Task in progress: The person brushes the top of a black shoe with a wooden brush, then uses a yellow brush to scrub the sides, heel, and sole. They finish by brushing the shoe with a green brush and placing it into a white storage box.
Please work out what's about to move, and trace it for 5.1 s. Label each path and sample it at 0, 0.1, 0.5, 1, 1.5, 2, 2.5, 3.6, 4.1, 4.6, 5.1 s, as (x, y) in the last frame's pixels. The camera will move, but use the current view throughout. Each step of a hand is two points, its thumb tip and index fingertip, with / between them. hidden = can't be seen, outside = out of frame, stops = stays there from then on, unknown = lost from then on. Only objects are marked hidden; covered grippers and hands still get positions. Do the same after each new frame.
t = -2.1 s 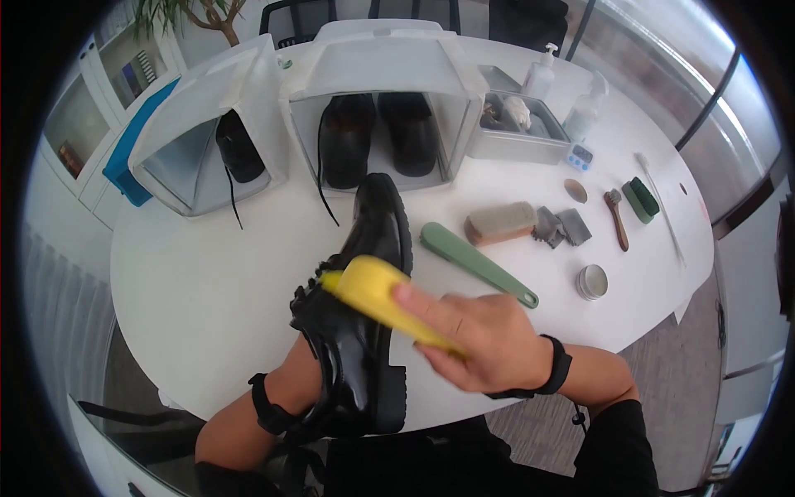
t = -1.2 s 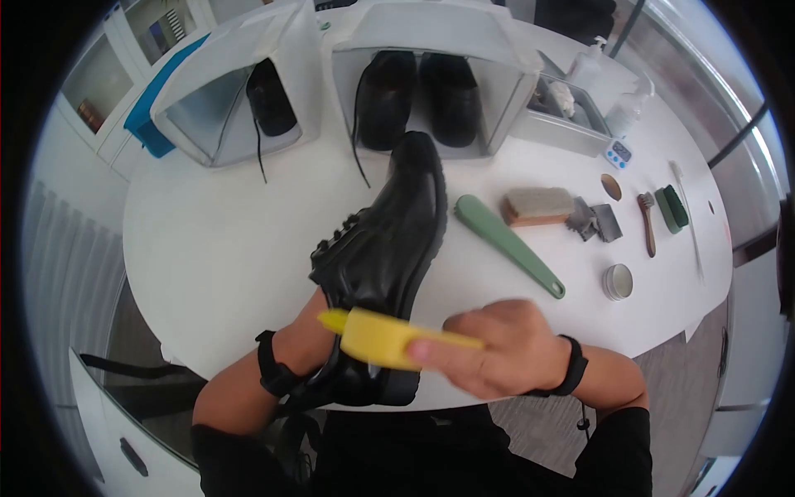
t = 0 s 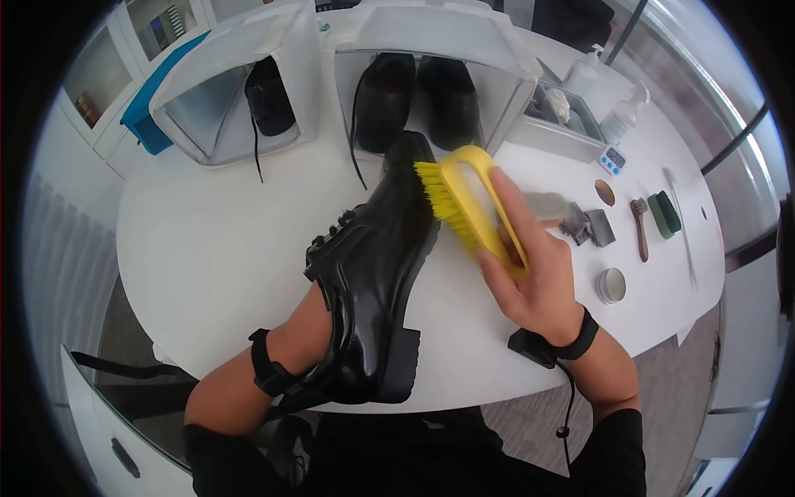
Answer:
glossy black shoe: (375, 267) (370, 277) (370, 272) (379, 256) (378, 257) (377, 268) (383, 271) (409, 298) (411, 297) (404, 292) (279, 270)
yellow scrub brush: (473, 209) (429, 266) (448, 254) (390, 369) (389, 395) (486, 200) (506, 195) (519, 191) (500, 200) (500, 203) (482, 218)
left hand: (389, 294)/(397, 259) (386, 293)/(395, 259) (390, 286)/(399, 253) (381, 289)/(392, 251) (384, 282)/(395, 253) (380, 278)/(395, 251) (386, 293)/(395, 260) (396, 363)/(421, 316) (389, 362)/(415, 316) (389, 356)/(412, 309) (287, 307)/(296, 259)
right hand: (478, 266)/(487, 182) (460, 315)/(440, 249) (465, 307)/(457, 230) (447, 390)/(395, 359) (442, 398)/(385, 406) (498, 253)/(494, 172) (514, 231)/(520, 151) (531, 218)/(537, 141) (520, 223)/(526, 148) (512, 233)/(522, 155) (494, 259)/(504, 183)

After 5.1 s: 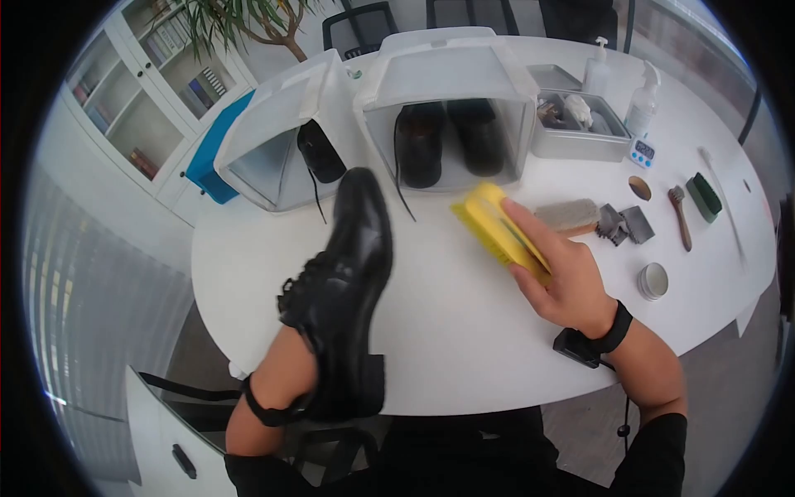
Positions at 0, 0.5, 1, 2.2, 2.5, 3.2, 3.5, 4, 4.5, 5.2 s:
glossy black shoe: (342, 292) (284, 220) (283, 222) (285, 168) stops
matte black shoe: (478, 137) (478, 137) (478, 137) (478, 137) (478, 137) (475, 180) (415, 308) (405, 313) (402, 301) (411, 303)
yellow scrub brush: (503, 232) (484, 262) (481, 283) (467, 301) (470, 299) (485, 300) (527, 364) (482, 261) (498, 239) (511, 216)
left hand: (349, 322)/(355, 283) (282, 235)/(279, 231) (275, 295)/(267, 256) (437, 182)/(457, 144) (469, 165)/(486, 125) (479, 231)/(471, 173) (376, 424)/(364, 385) (364, 355)/(374, 331) (389, 350)/(401, 341) (408, 347)/(429, 317)
right hand: (522, 268)/(514, 199) (503, 298)/(482, 232) (497, 315)/(474, 253) (484, 329)/(459, 271) (482, 325)/(469, 260) (495, 312)/(484, 276) (548, 372)/(514, 353) (487, 281)/(488, 239) (497, 262)/(516, 197) (512, 232)/(534, 175)

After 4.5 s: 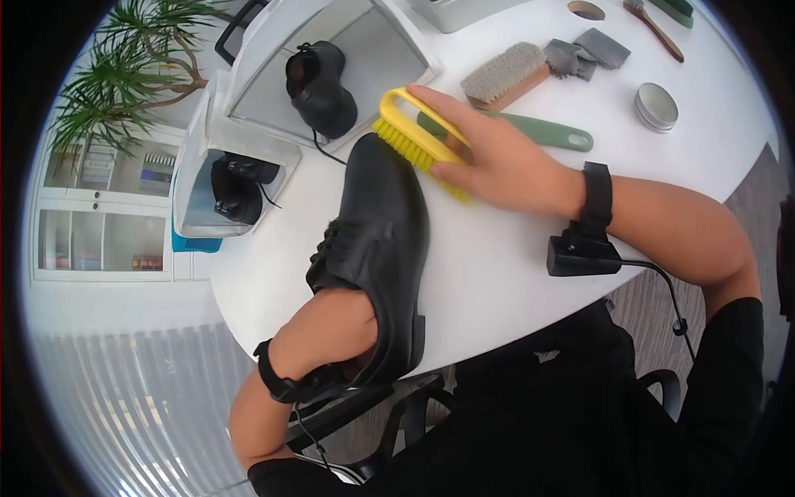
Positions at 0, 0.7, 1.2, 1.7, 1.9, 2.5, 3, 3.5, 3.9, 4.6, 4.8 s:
matte black shoe: (376, 255) (384, 252) (377, 255) (375, 260) (372, 258) (370, 265) (374, 261) (376, 265) (370, 260) (367, 270) (365, 275)
yellow scrub brush: (422, 143) (421, 111) (416, 144) (425, 184) (425, 194) (441, 254) (456, 328) (471, 377) (516, 361) (533, 347) (532, 341)
left hand: (374, 313)/(388, 297) (390, 303)/(400, 261) (389, 301)/(390, 256) (389, 295)/(390, 253) (390, 290)/(390, 249) (392, 284)/(391, 245) (392, 277)/(393, 260) (395, 279)/(394, 263) (382, 277)/(381, 244) (364, 299)/(359, 266) (364, 310)/(361, 279)
right hand: (439, 167)/(415, 88) (432, 126)/(420, 53) (434, 165)/(418, 99) (447, 206)/(425, 137) (444, 213)/(425, 142) (451, 280)/(452, 195) (467, 350)/(459, 259) (488, 408)/(483, 325) (529, 385)/(521, 300) (565, 366)/(519, 296) (563, 360)/(516, 291)

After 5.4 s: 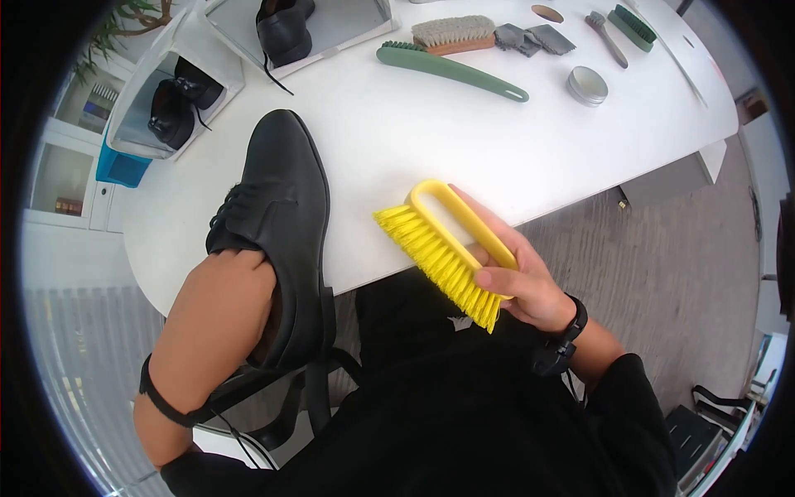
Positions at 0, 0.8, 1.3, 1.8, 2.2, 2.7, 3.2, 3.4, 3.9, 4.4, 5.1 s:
matte black shoe: (278, 224) (403, 236) (316, 168) (309, 183) (315, 183) (313, 187) (306, 186) (301, 187) (300, 185) (292, 186) (288, 179)
yellow scrub brush: (450, 253) (486, 230) (532, 190) (388, 99) (353, 68) (363, 120) (373, 171) (366, 126) (368, 176) (380, 207) (357, 300)
left hand: (262, 293)/(269, 278) (370, 254)/(370, 231) (325, 81)/(333, 71) (298, 105)/(290, 93) (290, 105)/(305, 87) (297, 100)/(299, 92) (300, 97)/(299, 88) (295, 102)/(297, 92) (299, 114)/(292, 97) (286, 106)/(287, 93) (291, 100)/(287, 86)
right hand: (472, 273)/(453, 193) (510, 251)/(504, 168) (552, 209)/(557, 137) (404, 110)/(409, 32) (354, 74)/(370, 39) (371, 137)/(389, 75) (391, 200)/(393, 113) (375, 149)/(395, 80) (385, 189)/(379, 112) (401, 236)/(387, 150) (364, 342)/(383, 247)

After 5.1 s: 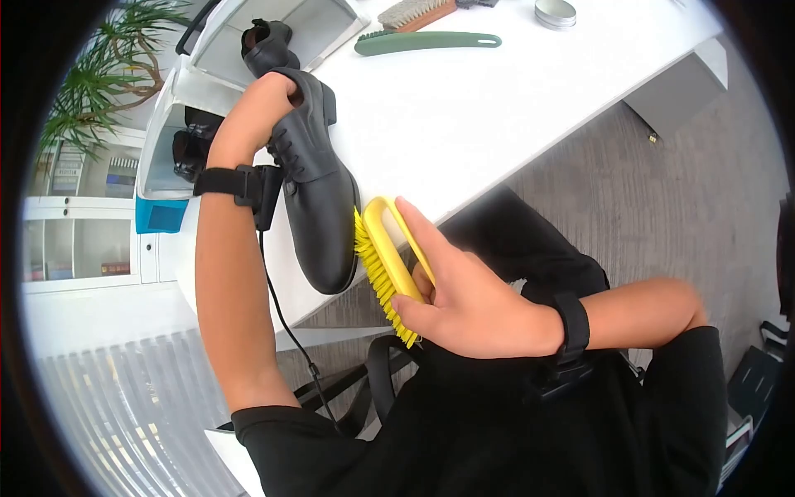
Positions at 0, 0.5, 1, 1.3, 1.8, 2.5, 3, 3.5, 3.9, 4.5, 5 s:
matte black shoe: (314, 180) (315, 180) (324, 172) (318, 169) (301, 191) (297, 170) (375, 147) (376, 136) (383, 132) (361, 172) (378, 109)
yellow scrub brush: (394, 267) (382, 330) (388, 288) (408, 111) (387, 80) (360, 49) (369, 43) (369, 43) (369, 43) (376, 44) (439, 9)
long-handled green brush: (426, 42) (426, 42) (426, 42) (426, 42) (426, 42) (426, 42) (426, 42) (417, 35) (388, 6) (382, 56) outside
wooden block brush: (417, 12) (417, 12) (417, 12) (417, 12) (417, 12) (417, 12) (417, 12) (417, 12) (417, 12) (417, 12) outside
left hand: (295, 111)/(289, 100) (296, 109)/(296, 95) (306, 109)/(305, 101) (302, 91)/(301, 94) (330, 127)/(306, 141) (252, 160)/(258, 161) (291, 216)/(312, 190) (312, 216)/(345, 157) (329, 191)/(357, 148) (331, 262)/(334, 224) (351, 157)/(375, 115)
right hand: (406, 306)/(409, 211) (397, 367)/(393, 265) (422, 339)/(385, 195) (424, 147)/(401, 44) (397, 96)/(373, 35) (390, 68)/(370, 24) (454, 31)/(432, 19) (453, 31)/(441, 21) (427, 7)/outside (418, 56)/(406, 52) (460, 6)/(461, 3)

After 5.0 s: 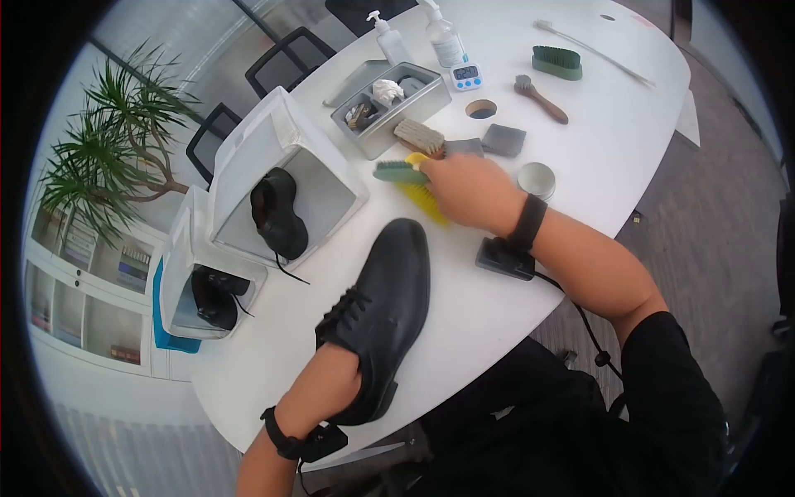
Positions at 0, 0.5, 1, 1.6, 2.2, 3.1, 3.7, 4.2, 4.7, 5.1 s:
matte black shoe: (379, 317) (368, 310) (348, 317) (359, 315) stops
long-handled green brush: (417, 175) (394, 213) (382, 250) (376, 237) (383, 217) (381, 266) (378, 258) stops
left hand: (362, 360)/(377, 321) (372, 355)/(381, 317) (350, 366)/(356, 345) (358, 372)/(364, 358) stops
right hand: (442, 193)/(443, 186) (402, 221)/(394, 209) (397, 252)/(400, 255) (391, 244)/(404, 250) (392, 225)/(411, 228) (396, 289)/(409, 277) (388, 281)/(409, 273) stops

